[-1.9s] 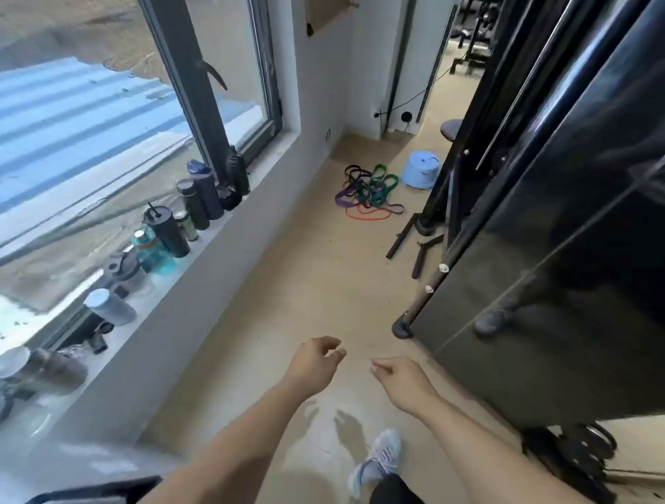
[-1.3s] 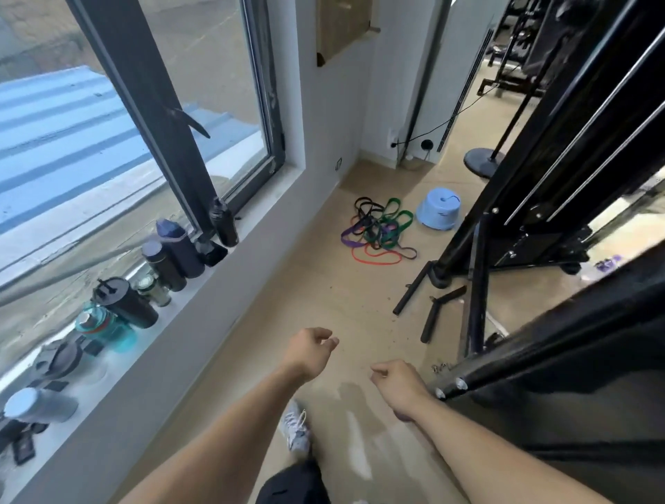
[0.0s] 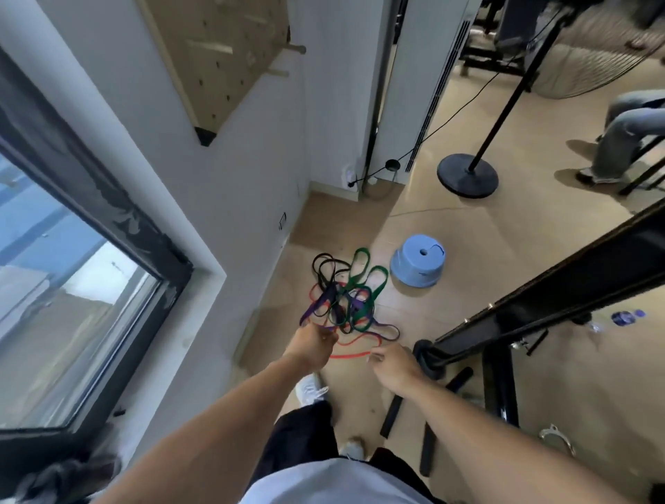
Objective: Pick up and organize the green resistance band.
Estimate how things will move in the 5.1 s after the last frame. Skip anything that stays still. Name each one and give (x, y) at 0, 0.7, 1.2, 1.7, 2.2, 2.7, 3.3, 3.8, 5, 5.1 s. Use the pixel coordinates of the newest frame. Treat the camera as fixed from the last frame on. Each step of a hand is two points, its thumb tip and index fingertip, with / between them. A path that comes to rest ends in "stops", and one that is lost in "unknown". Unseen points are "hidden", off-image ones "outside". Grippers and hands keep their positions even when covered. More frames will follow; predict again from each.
left hand: (333, 336)/(332, 351) (342, 235)/(345, 237) (341, 213)/(342, 215) (344, 216)/(343, 219) (330, 233)/(328, 237) (341, 222)/(339, 225) (361, 204)/(356, 210) (371, 229)/(364, 237) (352, 256)/(349, 264) (345, 270)/(342, 277)
right hand: (373, 356)/(374, 361) (377, 240)/(371, 249) (375, 206)/(379, 204) (372, 198)/(376, 196) (351, 205)/(344, 209) (364, 195)/(358, 201) (379, 184)/(380, 191) (388, 196)/(381, 202) (347, 244)/(345, 250) (347, 261)/(343, 266)

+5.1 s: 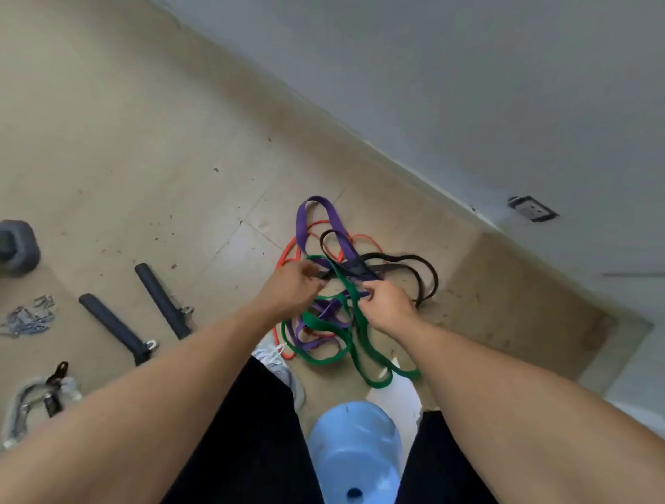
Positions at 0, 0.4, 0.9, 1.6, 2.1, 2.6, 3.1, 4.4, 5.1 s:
green resistance band: (345, 320) (345, 320) (353, 325) (424, 330) (411, 310) (407, 299) (407, 282) (390, 288) (406, 284)
black resistance band: (393, 272) (393, 272) (390, 289) (409, 339) (407, 396) stops
purple resistance band: (327, 255) (327, 255) (327, 255) (383, 355) (392, 380) stops
left hand: (324, 282)/(320, 273) (357, 245)/(354, 221) (357, 284)/(354, 255) (400, 318)/(401, 275) (413, 292)/(405, 249) (418, 254)/(411, 242) (377, 215)/(376, 203) (398, 248)/(396, 226) (391, 268)/(388, 229)
right hand: (359, 302)/(356, 290) (339, 317)/(334, 267) (371, 288)/(368, 276) (443, 268)/(424, 255) (427, 245)/(413, 242) (407, 252)/(417, 239) (418, 241)/(422, 229) (406, 260)/(396, 233) (403, 246)/(415, 232)

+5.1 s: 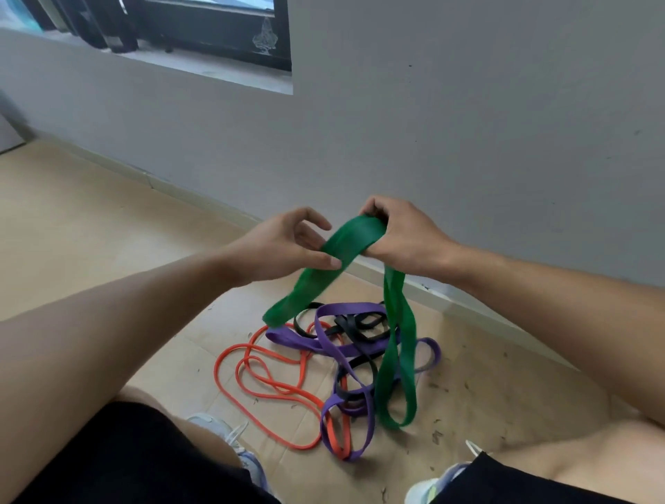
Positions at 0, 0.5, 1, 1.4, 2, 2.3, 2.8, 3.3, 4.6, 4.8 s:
green resistance band: (359, 270) (355, 297) (346, 308) (347, 290) (339, 244) (342, 260) (344, 261) (351, 263) (322, 309) (323, 320)
left hand: (340, 267)/(331, 234) (358, 254)/(351, 245) (356, 247)/(337, 236) (375, 232)/(352, 223) (347, 153)/(321, 171) (366, 205)/(319, 177) (363, 198)/(342, 183) (319, 171)/(305, 163) (343, 295)/(333, 279) (348, 278)/(337, 267)
right hand: (350, 248)/(359, 229) (352, 277)/(358, 253) (342, 267)/(350, 251) (342, 296)/(350, 280) (354, 259)/(340, 254) (347, 285)/(342, 274) (333, 290)/(330, 279) (336, 295)/(337, 277) (339, 306)/(328, 285) (342, 291)/(329, 280)

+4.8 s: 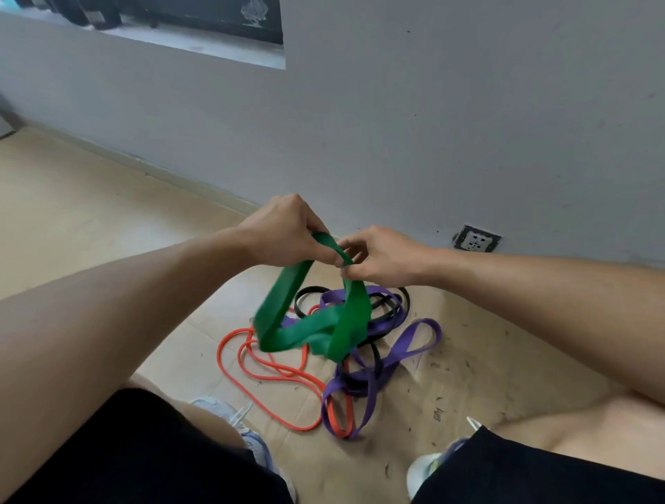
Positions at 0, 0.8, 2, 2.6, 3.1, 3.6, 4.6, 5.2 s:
green resistance band: (322, 301) (316, 310) (300, 291) (281, 319) (321, 225) (330, 256) (332, 278) (359, 210)
left hand: (347, 258)/(335, 248) (344, 285)/(335, 243) (309, 229)/(285, 255) (349, 241)/(328, 246) (332, 242)/(324, 232) (333, 247)/(329, 195) (360, 220)/(332, 155) (325, 215)/(320, 201)
right hand: (341, 272)/(327, 261) (352, 249)/(344, 243) (411, 233)/(417, 227) (330, 272)/(323, 228) (358, 133)/(364, 110) (420, 273)/(415, 260) (311, 257)/(319, 248) (365, 188)/(366, 173)

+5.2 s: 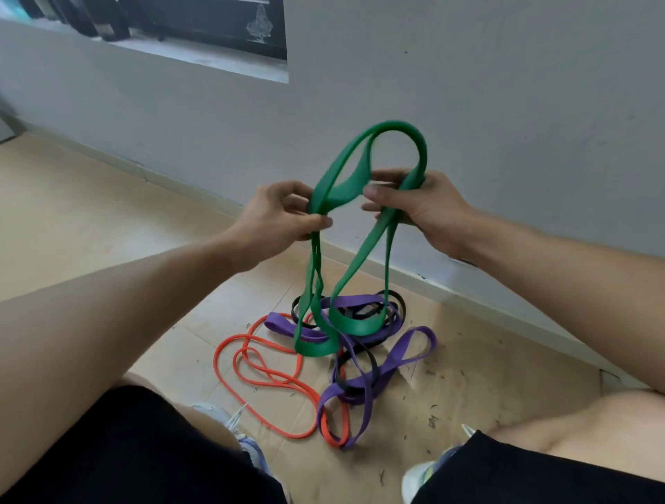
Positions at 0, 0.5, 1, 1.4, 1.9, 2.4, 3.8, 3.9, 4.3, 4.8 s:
green resistance band: (359, 218) (368, 236) (348, 255) (354, 299) (339, 286) (331, 256) (330, 294) (326, 290) (335, 285) (336, 279)
left hand: (326, 223)/(321, 209) (356, 206)/(344, 185) (285, 214)/(291, 200) (346, 286)/(336, 216) (351, 265)/(345, 249) (315, 196)/(315, 193) (339, 277)/(332, 270) (335, 277)/(327, 267) (338, 295)/(321, 275) (335, 284)/(322, 273)
right hand: (364, 198)/(365, 183) (338, 289)/(337, 246) (342, 265)/(355, 257) (337, 283)/(337, 262) (342, 281)/(342, 262) (326, 285)/(326, 269) (350, 289)/(344, 258) (357, 280)/(346, 256) (363, 296)/(359, 275) (373, 298)/(366, 271)

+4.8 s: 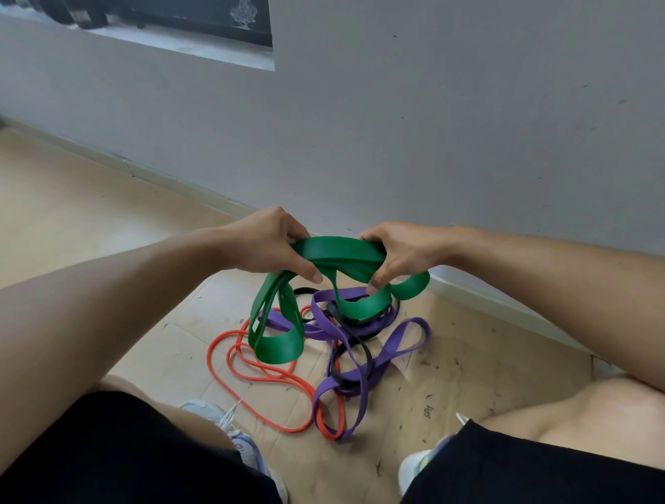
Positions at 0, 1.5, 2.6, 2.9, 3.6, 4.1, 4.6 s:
green resistance band: (327, 272) (331, 267) (326, 260) (331, 257) (329, 281) (328, 262) (349, 210)
left hand: (326, 277)/(312, 267) (319, 244)/(314, 236) (314, 277)/(306, 259) (315, 278)/(304, 263) (332, 284)/(313, 271) (331, 253)/(327, 240) (327, 232)/(319, 208)
right hand: (366, 290)/(358, 263) (382, 259)/(372, 230) (388, 246)/(381, 236) (385, 245)/(375, 233) (341, 292)/(331, 243) (354, 238)/(344, 228) (431, 198)/(421, 194)

